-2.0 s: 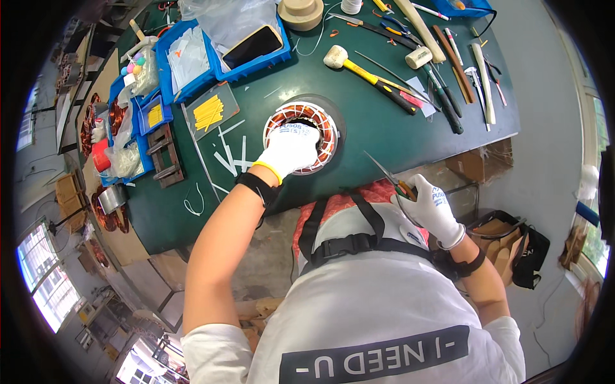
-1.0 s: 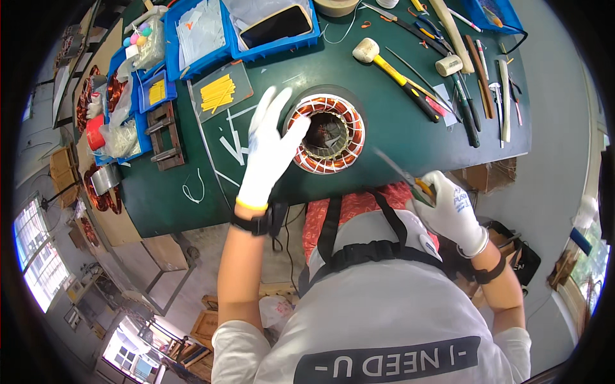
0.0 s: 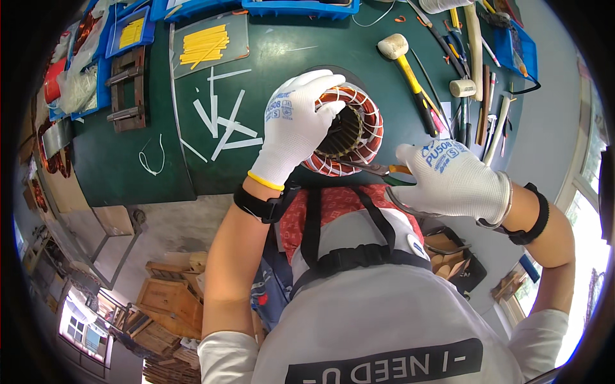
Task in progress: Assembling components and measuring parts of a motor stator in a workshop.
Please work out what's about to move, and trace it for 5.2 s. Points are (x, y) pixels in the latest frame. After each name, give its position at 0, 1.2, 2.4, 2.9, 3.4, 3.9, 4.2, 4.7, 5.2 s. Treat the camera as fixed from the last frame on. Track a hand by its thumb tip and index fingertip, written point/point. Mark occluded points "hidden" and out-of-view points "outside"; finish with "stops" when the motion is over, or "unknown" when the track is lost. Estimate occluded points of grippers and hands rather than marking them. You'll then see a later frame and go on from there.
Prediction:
motor stator with copper windings: (340, 129) (336, 128) (324, 123) (324, 122) (325, 121) (345, 121) (353, 120) (358, 121) (358, 120)
orange and green handled scissors: (381, 169) (383, 179) (420, 217) (425, 204) (418, 215) (416, 203) (400, 181) (387, 181) (388, 182)
left hand: (337, 102)/(337, 81) (333, 102)/(333, 81) (318, 136)/(322, 130) (220, 169)/(217, 128) (302, 126)/(298, 87) (332, 108)/(335, 72) (328, 109)/(337, 78) stops
right hand: (400, 190)/(418, 170) (389, 195)/(406, 172) (404, 227)/(414, 218) (406, 208)/(417, 206) (397, 220)/(411, 212) (406, 211)/(428, 187) (417, 192)/(436, 166) (418, 192)/(439, 172) (411, 190)/(434, 170)

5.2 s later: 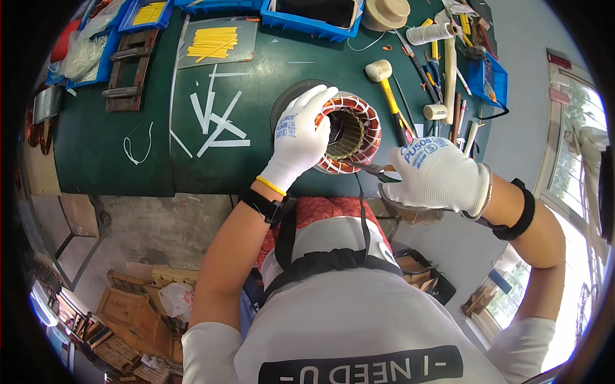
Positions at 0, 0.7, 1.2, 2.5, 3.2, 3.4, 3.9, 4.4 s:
motor stator with copper windings: (341, 132) (316, 128) (309, 124) (310, 128) (328, 128) (330, 127) (326, 132) (334, 135)
orange and green handled scissors: (378, 170) (396, 173) (385, 140) (386, 149) stops
steel vernier caliper: (467, 136) (467, 136) (467, 136) (467, 136) (467, 136) (467, 136) (460, 152) (458, 154)
left hand: (323, 117)/(333, 91) (238, 109)/(240, 105) (306, 121)/(298, 94) (293, 121)/(281, 93) (334, 152)/(345, 111) (329, 154)/(342, 113) (326, 150)/(326, 101) (300, 129)/(284, 103)
right hand: (392, 187)/(412, 173) (382, 177)/(392, 179) (378, 156)/(378, 146) (406, 164)/(408, 159) (428, 181)/(432, 176) (446, 174)/(451, 171) (442, 152)/(447, 150) (443, 160)/(448, 153)

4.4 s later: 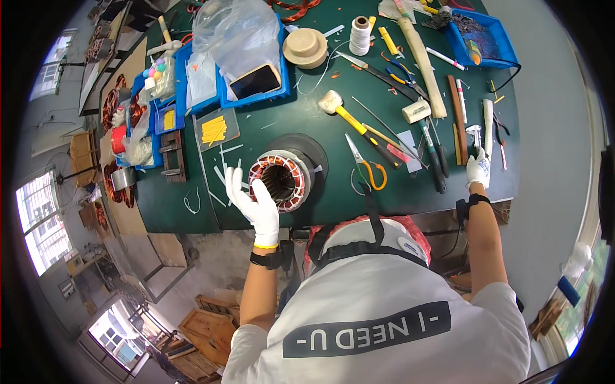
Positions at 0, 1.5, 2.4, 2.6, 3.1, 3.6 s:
steel vernier caliper: (478, 146) (248, 260) (291, 202) (298, 199) (305, 185) (279, 202)
left hand: (257, 182)/(238, 170) (240, 246)/(241, 224) (263, 218)/(273, 186) (270, 216)/(280, 183) (285, 191)/(293, 168) (240, 200)/(253, 186)
right hand: (474, 157)/(479, 147) (283, 218)/(279, 197) (308, 181)/(306, 171) (307, 179)/(307, 170) (306, 173)/(304, 162) (300, 192)/(299, 180)

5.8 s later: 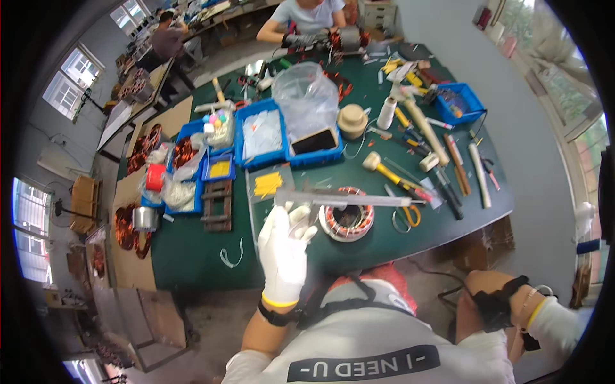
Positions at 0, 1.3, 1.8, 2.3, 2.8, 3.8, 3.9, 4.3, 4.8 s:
steel vernier caliper: (334, 199) (309, 185) (322, 186) (335, 200) (344, 198) (343, 204) (343, 204) (377, 216) (458, 177)
left hand: (275, 211)/(287, 201) (248, 203)/(261, 195) (251, 205)/(267, 196) (287, 208)/(304, 196) (311, 211)/(309, 211) (313, 215)/(313, 211) (312, 215)/(311, 211) (339, 242)/(336, 228) (354, 337)/(357, 318)

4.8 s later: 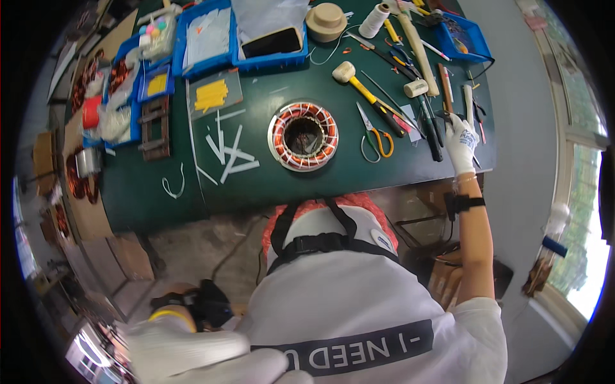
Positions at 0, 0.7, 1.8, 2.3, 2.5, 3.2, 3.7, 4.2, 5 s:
white plastic rod: (470, 111) (470, 111) (375, 111) (337, 76) (314, 93) (320, 103) (335, 117) (397, 104) (398, 85)
left hand: outside (212, 156)/(199, 132) (271, 127)/(257, 123) (277, 119)/(263, 113) (278, 121)/(266, 113) (270, 136)/(257, 129) (282, 178)/(277, 160) (295, 173)/(296, 150) (332, 159)/(315, 139)
right hand: (447, 124)/(447, 115) (450, 120)/(450, 111) (400, 151)/(404, 146) (356, 135)/(358, 134) (357, 128)/(358, 125) (348, 152)/(352, 149) (344, 166)/(349, 165) (399, 142)/(412, 138) (334, 113)/(321, 124)

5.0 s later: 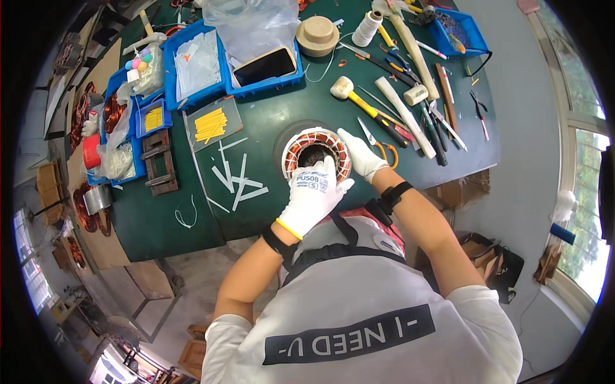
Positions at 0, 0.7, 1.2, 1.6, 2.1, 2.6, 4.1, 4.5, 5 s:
motor stator with copper windings: (316, 157) (280, 177) (318, 149) (310, 159) stops
left hand: (344, 182)/(326, 162) (229, 173)/(257, 175) (302, 185)/(303, 169) (285, 171)/(284, 140) (271, 151)/(271, 142) (193, 172)/(211, 172) (186, 275)/(191, 263) (285, 189)/(258, 142) (157, 173)/(165, 155)
right hand: (341, 132)/(329, 143) (305, 147)/(294, 161) (299, 165)/(316, 163) (338, 144)/(343, 149) (306, 175)/(317, 159) (384, 138)/(373, 128) (396, 120)/(394, 94) (292, 124)/(288, 121) (492, 89)/(485, 79)

